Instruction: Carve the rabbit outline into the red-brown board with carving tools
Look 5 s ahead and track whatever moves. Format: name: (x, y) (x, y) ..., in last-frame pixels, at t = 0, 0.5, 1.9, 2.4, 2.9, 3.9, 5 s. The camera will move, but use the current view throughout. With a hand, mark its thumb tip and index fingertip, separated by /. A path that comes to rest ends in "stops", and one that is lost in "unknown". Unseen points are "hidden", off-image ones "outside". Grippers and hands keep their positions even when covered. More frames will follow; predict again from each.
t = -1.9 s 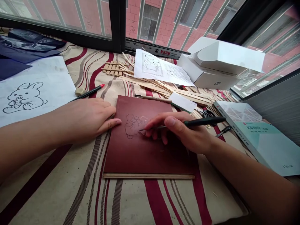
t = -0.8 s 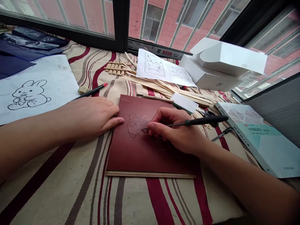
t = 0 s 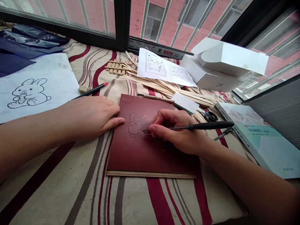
black-handled carving tool: (189, 128) (192, 126) (188, 124) (190, 126) (191, 120) (188, 123) (191, 121)

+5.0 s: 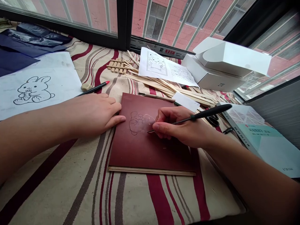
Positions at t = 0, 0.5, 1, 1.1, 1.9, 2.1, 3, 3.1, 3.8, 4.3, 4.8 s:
black-handled carving tool: (190, 119) (186, 120) (187, 120) (187, 120) (185, 118) (185, 118) (184, 118) (184, 118) (184, 118) (187, 119) (186, 120)
right hand: (150, 130)/(162, 130) (142, 127)/(157, 128) (142, 128)/(156, 128) (142, 128)/(156, 128) (145, 126)/(156, 128) (145, 127)/(156, 128) (145, 125)/(156, 128) (144, 126)/(156, 128) (144, 125)/(157, 127) (147, 131)/(161, 130) (145, 130)/(158, 130)

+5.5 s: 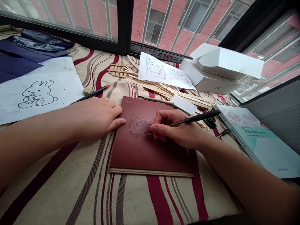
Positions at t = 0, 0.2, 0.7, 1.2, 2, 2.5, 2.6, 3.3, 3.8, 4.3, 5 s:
black-handled carving tool: (184, 122) (186, 122) (185, 118) (182, 120) (183, 121) (187, 127) (186, 124) (182, 121) (183, 122) (188, 124) (184, 124)
right hand: (146, 133)/(158, 131) (147, 134)/(159, 132) (148, 133)/(160, 130) (144, 130)/(156, 130) (144, 135)/(158, 131) (156, 134)/(157, 126) (157, 133)/(156, 127) (161, 124)/(156, 129) (164, 125)/(157, 131) (169, 126)/(161, 135) (164, 124)/(156, 132)

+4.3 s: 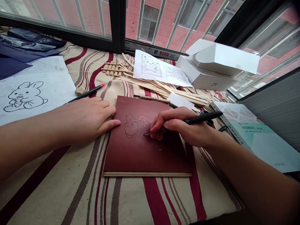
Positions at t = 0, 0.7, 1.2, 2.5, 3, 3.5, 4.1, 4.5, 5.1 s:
right hand: (165, 126)/(157, 135) (160, 124)/(151, 132) (164, 125)/(158, 135) (163, 125)/(157, 135) (162, 123)/(153, 130) (160, 123)/(150, 132) (165, 127)/(159, 137) (164, 123)/(156, 131) (160, 124)/(151, 133)

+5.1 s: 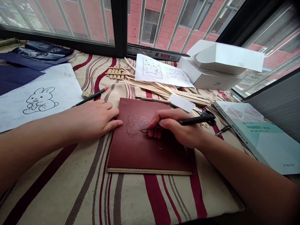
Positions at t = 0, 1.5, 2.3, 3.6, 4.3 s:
black-handled carving tool: (179, 123) (177, 121) (179, 123) (168, 116) (161, 101)
right hand: (159, 123)/(151, 132) (158, 124)/(151, 130) (160, 125)/(154, 133) (166, 126)/(155, 119) (164, 112)/(155, 108)

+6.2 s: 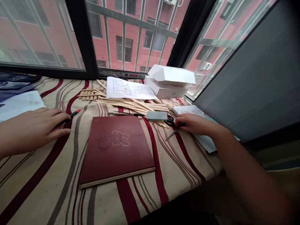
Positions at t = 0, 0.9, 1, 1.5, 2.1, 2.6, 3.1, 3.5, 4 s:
thin flat metal carving blade: (173, 133) (129, 143) (128, 144) (128, 148) (127, 148) (128, 147) (124, 149) (123, 150) (121, 151)
left hand: (78, 126)/(67, 128) (96, 157)/(83, 156) stops
right hand: (181, 128)/(178, 129) (148, 141)/(139, 141) (148, 143)/(139, 142) (148, 147)/(139, 144) (149, 149)/(139, 146) (150, 149)/(140, 145) (149, 150)/(139, 147) (149, 154)/(139, 150) (149, 156)/(138, 152)

